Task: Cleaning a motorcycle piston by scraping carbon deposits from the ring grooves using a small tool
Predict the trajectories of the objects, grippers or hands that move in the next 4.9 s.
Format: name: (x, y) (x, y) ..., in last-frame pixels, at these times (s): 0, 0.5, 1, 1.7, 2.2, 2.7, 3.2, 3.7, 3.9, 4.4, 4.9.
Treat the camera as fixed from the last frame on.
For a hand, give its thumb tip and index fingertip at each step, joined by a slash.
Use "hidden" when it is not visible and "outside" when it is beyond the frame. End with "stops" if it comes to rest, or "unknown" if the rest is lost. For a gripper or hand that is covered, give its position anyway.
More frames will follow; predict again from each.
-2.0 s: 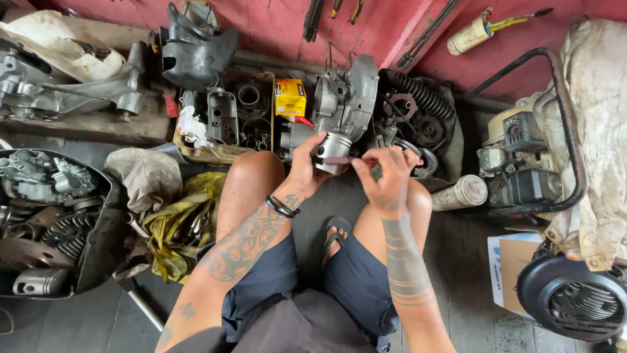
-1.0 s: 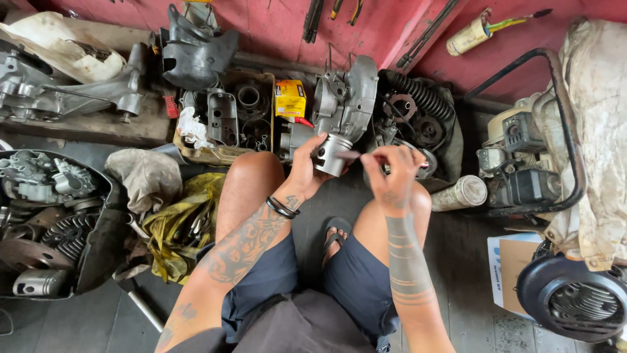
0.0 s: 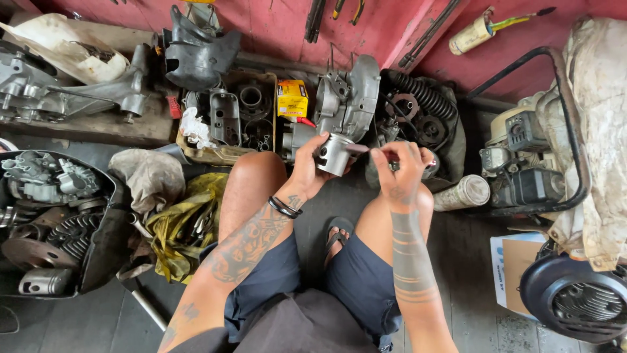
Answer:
red-handled scraping tool: (388, 155) (370, 163) (386, 157) (384, 156) (371, 161) (384, 156) (368, 162) (385, 156) (369, 161) (387, 156) (369, 162)
right hand: (369, 149)/(380, 150) (350, 160)/(362, 159) (367, 152)/(377, 152) (364, 151)/(376, 152) (351, 159)/(363, 159) (365, 151)/(376, 152) (348, 158)/(360, 158) (365, 150)/(376, 151) (349, 159)/(361, 159) (367, 150)/(379, 152) (350, 158)/(362, 160)

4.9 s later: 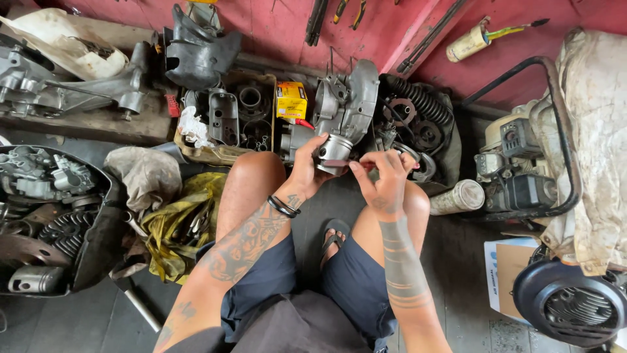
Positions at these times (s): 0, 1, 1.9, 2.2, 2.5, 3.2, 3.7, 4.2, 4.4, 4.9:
silver metal piston: (334, 154) (334, 154) (327, 164) (337, 174) (352, 162) (351, 132) stops
red-handled scraping tool: (368, 165) (368, 164) (373, 161) (378, 163) (395, 156) (402, 120) (409, 113) (399, 126) (408, 115) (398, 128)
left hand: (326, 131)/(336, 144) (326, 132)/(336, 144) (323, 142)/(330, 151) (336, 146)/(346, 156) (355, 130)/(362, 146) (341, 104)/(347, 109) (346, 107)/(354, 113) (342, 95)/(357, 108) stops
right hand: (350, 160)/(361, 162) (349, 161)/(361, 162) (353, 161)/(365, 162) (359, 164)/(370, 163) (374, 153)/(385, 152) (379, 125)/(395, 119) (385, 118)/(397, 114) (374, 130)/(387, 124) (383, 121)/(394, 117) (372, 132)/(386, 127)

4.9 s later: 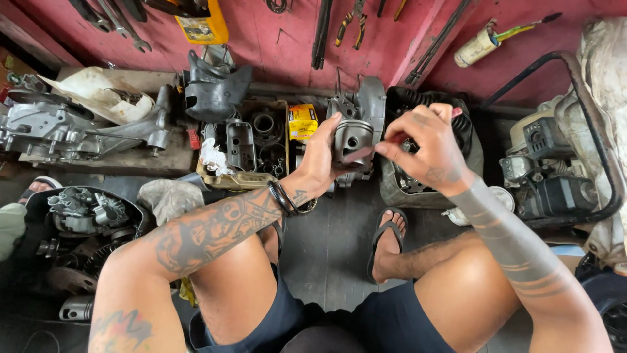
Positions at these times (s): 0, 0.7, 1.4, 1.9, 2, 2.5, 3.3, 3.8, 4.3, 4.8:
silver metal piston: (354, 143) (355, 145) (364, 153) (369, 150) stops
red-handled scraping tool: (398, 139) (408, 133) (419, 135) (437, 124) (438, 123) (435, 125) (429, 131) (439, 131) (442, 130) (446, 130)
left hand: (339, 112)/(361, 122) (345, 122)/(359, 125) (355, 143)/(365, 129) (366, 143)/(364, 125) (364, 147)/(366, 126) (369, 146)/(364, 126) (379, 153)/(362, 124) (370, 156)/(364, 121) stops
right hand: (371, 145)/(386, 139) (382, 138)/(396, 134) (395, 138)/(406, 136) (413, 124)/(426, 122) (417, 127)/(429, 126) (412, 128)/(426, 127) (404, 129)/(419, 126) (419, 136)/(430, 131) (423, 136)/(436, 129) (425, 135)/(437, 130)

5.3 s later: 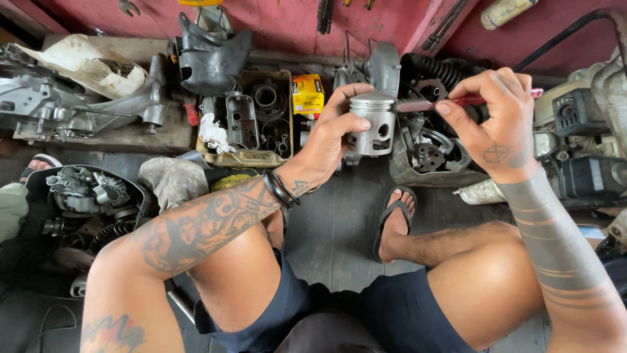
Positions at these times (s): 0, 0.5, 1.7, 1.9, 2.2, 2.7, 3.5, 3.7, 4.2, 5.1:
silver metal piston: (373, 125) (369, 126) (384, 128) (385, 129) (385, 129) (387, 130) (385, 130) (385, 130) (395, 132) (395, 148)
red-handled scraping tool: (463, 101) (463, 101) (470, 105) (473, 104) (476, 101) (473, 108) (477, 105) (478, 104) (460, 122) (448, 128)
left hand: (361, 126)/(371, 88) (350, 128)/(371, 91) (382, 135)/(379, 94) (383, 139)/(380, 94) (380, 137)/(380, 94) (387, 142)/(383, 96) (383, 138)/(381, 94) (384, 138)/(380, 94) (390, 167)/(397, 101) (382, 173)/(408, 109)
right hand: (439, 108)/(454, 101) (437, 107)/(454, 101) (444, 108)/(461, 105) (446, 106)/(462, 105) (445, 104)/(464, 103) (443, 111)/(462, 107) (447, 107)/(467, 104) (449, 106)/(468, 105) (435, 128)/(449, 120) (424, 138)/(439, 128)

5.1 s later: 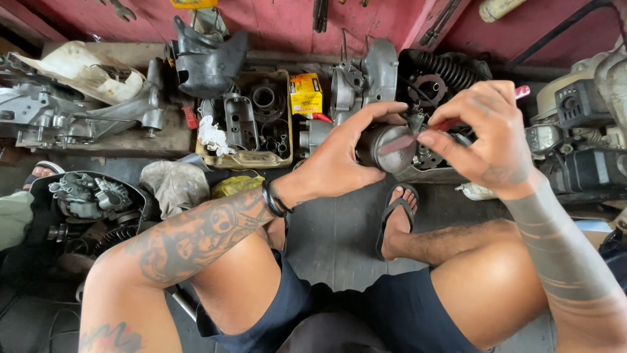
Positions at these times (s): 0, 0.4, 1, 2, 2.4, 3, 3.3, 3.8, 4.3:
silver metal piston: (391, 148) (391, 150) (392, 147) (390, 143) (390, 141) (392, 136) (390, 133) stops
red-handled scraping tool: (446, 126) (440, 133) (464, 106) (439, 127) (436, 127) (456, 106) (452, 113) (461, 111) (443, 127)
left hand: (379, 174)/(403, 108) (378, 175)/(404, 109) (381, 175)/(403, 106) (381, 175)/(397, 100) (380, 175)/(393, 99) (386, 172)/(392, 98) (386, 167)/(386, 92) (385, 167)/(383, 90) (383, 167)/(381, 89)
right hand: (420, 137)/(436, 126) (415, 146)/(429, 136) (435, 117)/(453, 109) (414, 140)/(429, 131) (410, 137)/(423, 130) (430, 113)/(446, 110) (425, 121)/(440, 117) (430, 118)/(448, 113) (416, 136)/(433, 127)

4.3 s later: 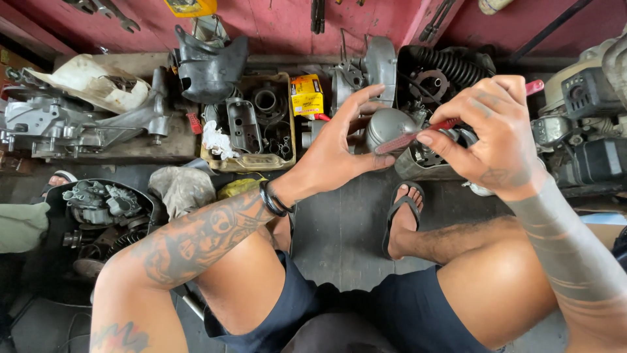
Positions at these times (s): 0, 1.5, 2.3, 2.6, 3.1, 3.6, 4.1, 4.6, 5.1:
red-handled scraping tool: (446, 125) (450, 122) (461, 109) (454, 118) (455, 118) (454, 117) (448, 123) (455, 117) (456, 115)
right hand: (419, 134)/(436, 124) (421, 130)/(439, 123) (433, 117)/(451, 112) (425, 125)/(441, 119) (427, 126)/(445, 120) (426, 126)/(442, 118) (423, 132)/(439, 125) (425, 127)/(444, 118) (426, 126)/(443, 116)

